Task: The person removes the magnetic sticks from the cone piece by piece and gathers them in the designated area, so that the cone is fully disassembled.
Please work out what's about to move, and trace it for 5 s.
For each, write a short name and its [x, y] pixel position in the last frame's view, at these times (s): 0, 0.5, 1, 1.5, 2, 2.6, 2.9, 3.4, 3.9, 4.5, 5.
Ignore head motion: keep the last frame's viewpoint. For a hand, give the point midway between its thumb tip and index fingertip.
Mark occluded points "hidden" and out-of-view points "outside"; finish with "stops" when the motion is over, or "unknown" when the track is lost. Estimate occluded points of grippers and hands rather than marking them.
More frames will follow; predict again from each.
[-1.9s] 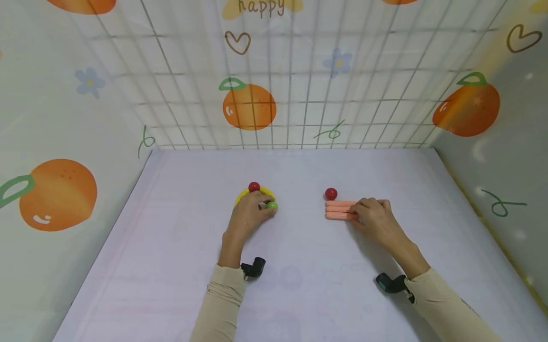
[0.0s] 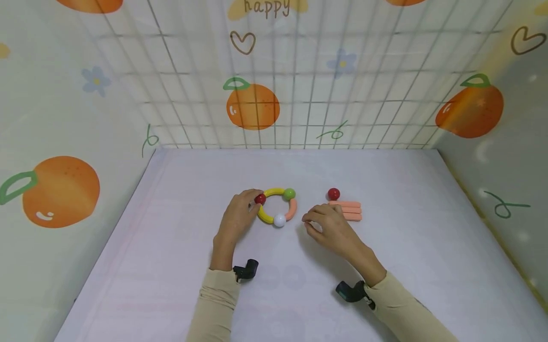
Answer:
white magnetic ball: [279, 220] [293, 217] [296, 216] [296, 216] [307, 207] [346, 192] [352, 191] [348, 191] stops
red magnetic ball: [260, 199] [262, 212] [265, 215] [265, 216] [268, 216] stops
green magnetic ball: [289, 194] [280, 193] stops
yellow curved magnetic stick: [265, 216] [276, 224] [282, 225] [282, 226] [285, 223] stops
pink curved magnetic stick: [292, 209] [293, 201] [292, 200] [291, 198] stops
left hand: [259, 199] [261, 210] [271, 218] stops
right hand: [303, 223] [303, 222] [294, 217] [293, 219] [305, 210] [342, 193] [350, 191] [346, 191] [342, 192] [320, 206] [290, 222]

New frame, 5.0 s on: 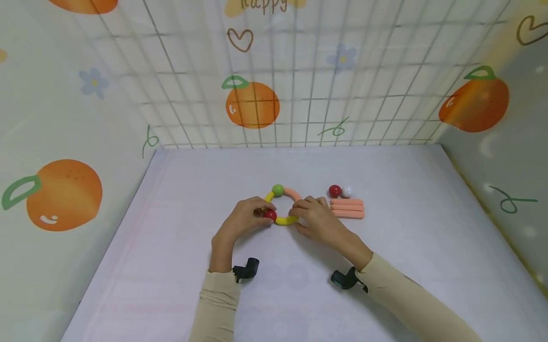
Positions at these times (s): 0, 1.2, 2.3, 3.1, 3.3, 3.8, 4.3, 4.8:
red magnetic ball: [271, 216] [269, 214] [269, 215] [270, 214] [270, 213] [273, 216] [283, 213] [289, 215]
yellow curved magnetic stick: [287, 221] [318, 215] [342, 221] [343, 222] [343, 221] [348, 221] stops
yellow curved magnetic stick: [269, 198] [265, 196] [266, 196] [267, 196] [266, 195] [267, 202] [269, 207] [275, 211]
pink curved magnetic stick: [293, 194] [291, 192] [291, 192] [291, 192] [291, 192] [291, 189] [284, 185] [283, 187]
left hand: [272, 217] [270, 215] [270, 215] [271, 215] [271, 214] [269, 206] [276, 212] [273, 212]
right hand: [291, 221] [325, 221] [348, 225] [349, 224] [350, 223] [343, 224] [329, 226] [309, 216]

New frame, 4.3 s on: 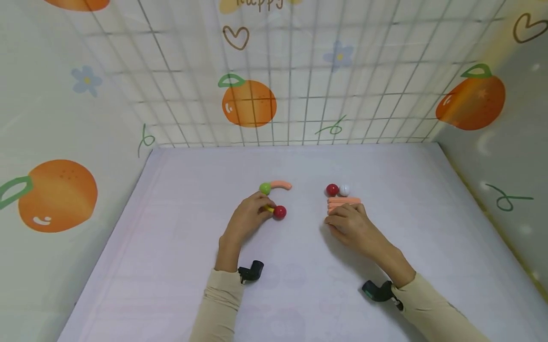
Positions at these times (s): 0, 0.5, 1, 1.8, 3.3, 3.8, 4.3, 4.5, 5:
red magnetic ball: [280, 212] [287, 214] [287, 214] [293, 216] [351, 188] [358, 188] [356, 191] stops
yellow curved magnetic stick: [266, 206] [272, 211] stops
right hand: [326, 225] [306, 216] [289, 213] [291, 217] [348, 190] [355, 188] [354, 190] [353, 190] [355, 186]

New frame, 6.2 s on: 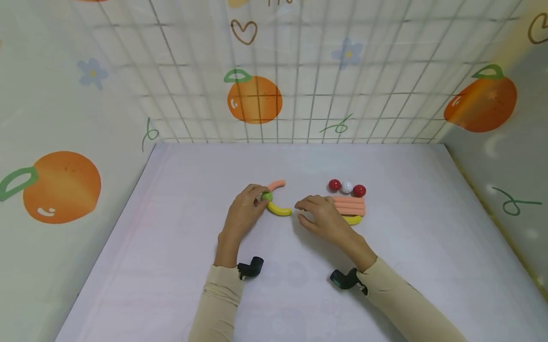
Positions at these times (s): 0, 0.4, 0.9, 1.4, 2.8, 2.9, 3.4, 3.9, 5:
green magnetic ball: [267, 197] [268, 197] [268, 197] [268, 196] [268, 196] [268, 196] [268, 197] [268, 196] [275, 204]
yellow curved magnetic stick: [278, 211] [277, 211] [277, 214] [291, 217] [338, 223] [339, 224] [344, 228] stops
pink curved magnetic stick: [276, 184] [276, 184] [277, 183] [277, 184] [277, 184] [277, 184] [277, 184] [277, 184] [268, 198]
right hand: [295, 213] [283, 212] [282, 217] [296, 221] [343, 227] [344, 228] [350, 232] [350, 233] [334, 230]

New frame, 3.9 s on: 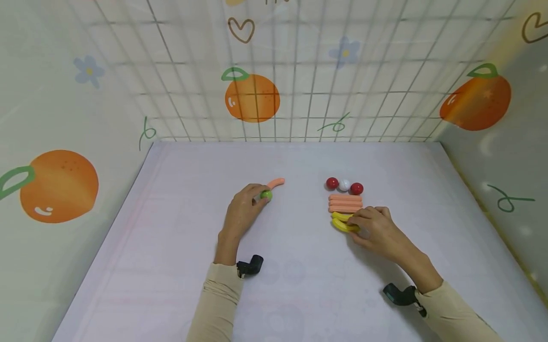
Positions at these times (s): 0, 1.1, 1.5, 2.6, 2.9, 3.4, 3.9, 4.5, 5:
green magnetic ball: [266, 195] [273, 203] [282, 204] [280, 199] [283, 202] [304, 191] [318, 184] stops
pink curved magnetic stick: [275, 182] [265, 196] [271, 202] stops
right hand: [347, 231] [331, 228] [306, 217] [279, 200] [281, 202] [301, 192] [315, 185] stops

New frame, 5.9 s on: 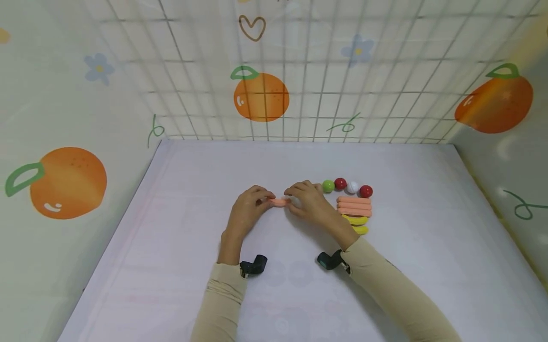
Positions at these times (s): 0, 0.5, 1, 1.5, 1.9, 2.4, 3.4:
pink curved magnetic stick: [279, 202] [283, 202] [301, 207] [316, 215] [329, 223] [339, 230] [351, 239]
left hand: [272, 201] [278, 199] [294, 204] [311, 210] [323, 217] [331, 226] [340, 233]
right hand: [285, 200] [289, 204] [306, 210] [323, 219] [336, 228] [345, 235] [356, 244]

